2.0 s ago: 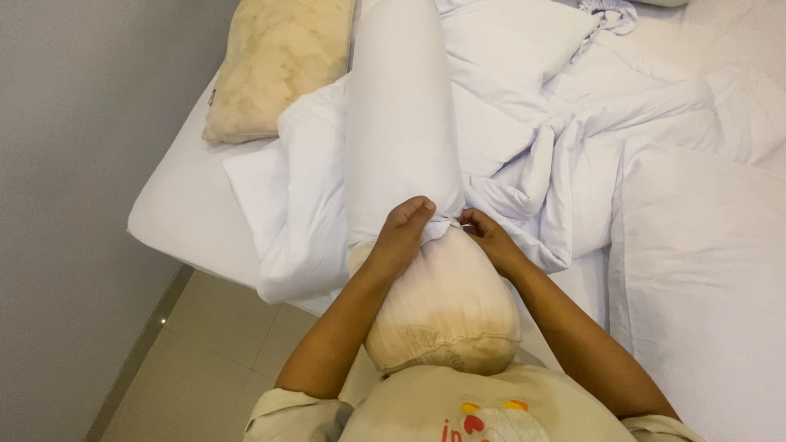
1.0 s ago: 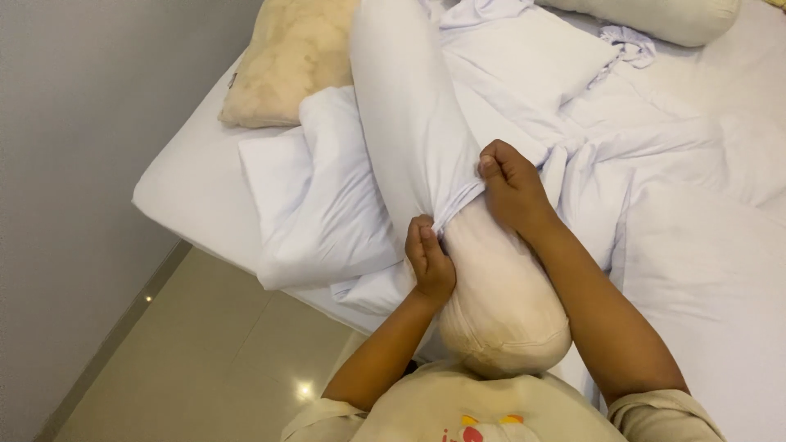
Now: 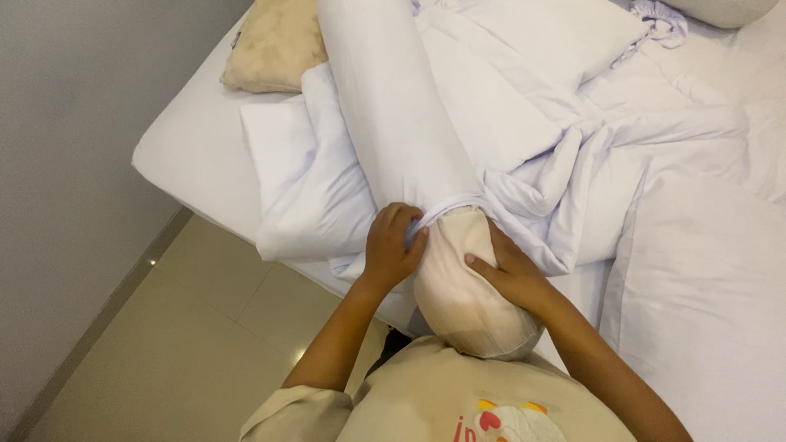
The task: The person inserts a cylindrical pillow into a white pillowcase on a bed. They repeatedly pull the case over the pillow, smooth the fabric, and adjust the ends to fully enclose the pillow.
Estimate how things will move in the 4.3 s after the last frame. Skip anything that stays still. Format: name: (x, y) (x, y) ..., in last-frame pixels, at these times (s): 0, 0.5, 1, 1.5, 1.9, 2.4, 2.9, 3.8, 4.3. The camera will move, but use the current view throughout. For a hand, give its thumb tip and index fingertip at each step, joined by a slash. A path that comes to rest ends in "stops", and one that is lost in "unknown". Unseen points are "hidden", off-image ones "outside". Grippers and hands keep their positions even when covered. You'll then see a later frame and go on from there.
beige cylindrical pillow: (469, 290) (465, 300) (470, 327) (479, 307) (473, 308) (475, 320) (519, 313) (612, 298) (610, 293)
white bolster pillowcase: (395, 110) (388, 107) (397, 131) (398, 134) (400, 142) (408, 150) (446, 140) (523, 113) (514, 110)
left hand: (424, 226)/(419, 221) (438, 204)/(433, 206) (471, 274)/(453, 289) (440, 265)/(430, 261) (396, 270)/(395, 266) (388, 265)/(398, 259) (474, 283)/(474, 283) (546, 267)/(531, 264) (541, 260)/(534, 262)
right hand: (460, 250)/(480, 214) (438, 275)/(449, 235) (451, 277)/(446, 248) (490, 240)/(484, 219) (494, 243)/(487, 228) (503, 233)/(494, 234) (582, 276)/(568, 264) (565, 340)/(613, 304) (569, 326)/(590, 286)

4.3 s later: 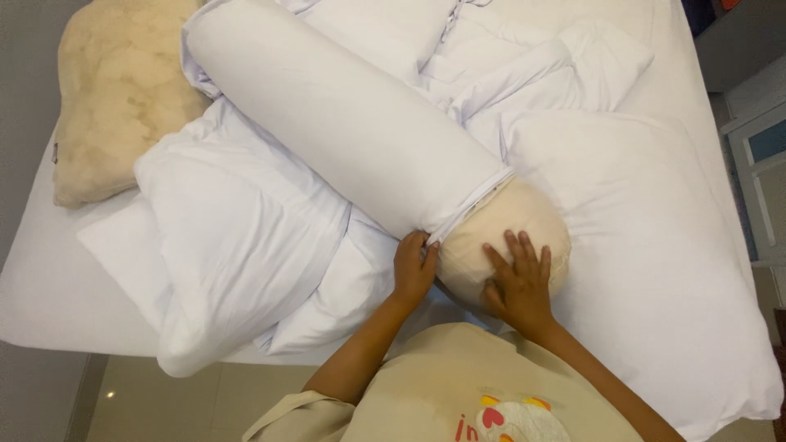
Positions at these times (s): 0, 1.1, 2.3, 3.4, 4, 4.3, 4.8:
beige cylindrical pillow: (504, 243) (475, 290) (495, 267) (568, 255) (489, 295) (486, 289) (482, 293)
white bolster pillowcase: (346, 118) (400, 103) (407, 105) (428, 87) (449, 113) (443, 119) (441, 126)
left hand: (436, 241)/(432, 245) (503, 227)/(498, 220) (456, 235)/(449, 215) (560, 213)/(546, 234) (512, 237)/(506, 227) (460, 237)/(456, 236) (425, 240)/(424, 243)
right hand: (488, 286)/(486, 245) (497, 227)/(491, 212) (476, 287)/(500, 245) (537, 213)/(539, 213) (542, 228)/(538, 230) (535, 231)/(535, 230) (508, 261)/(510, 252)

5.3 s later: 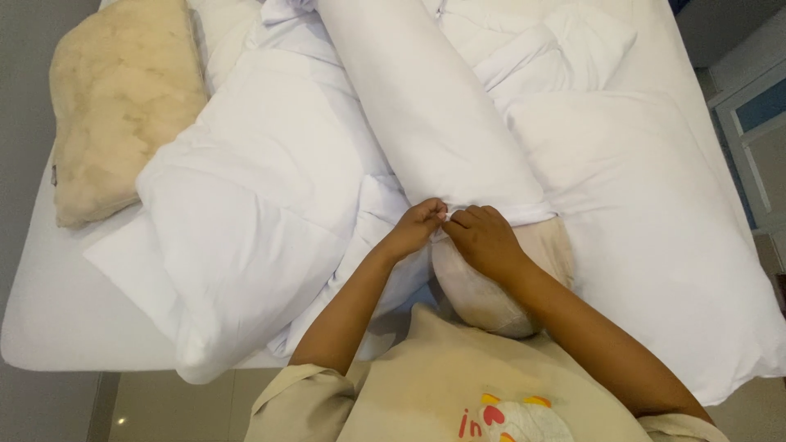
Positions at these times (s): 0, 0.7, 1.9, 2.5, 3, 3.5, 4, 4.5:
beige cylindrical pillow: (501, 277) (504, 276) (524, 286) (520, 288) (522, 291) (526, 290) (525, 293) (534, 309)
white bolster pillowcase: (432, 113) (430, 125) (476, 103) (471, 106) (475, 115) (477, 118) (475, 122) (467, 129)
left hand: (441, 215)/(445, 219) (448, 242)/(443, 238) (523, 219)/(522, 225) (509, 218)/(511, 227) (472, 233)/(474, 239) (480, 234)/(479, 238) (491, 244)/(490, 257) (502, 279)/(497, 283)
right hand: (451, 233)/(451, 232) (468, 250)/(468, 248) (533, 247)/(538, 229) (507, 246)/(505, 235) (501, 250)/(493, 239) (501, 250)/(496, 242) (512, 256)/(507, 248) (536, 306)/(556, 280)

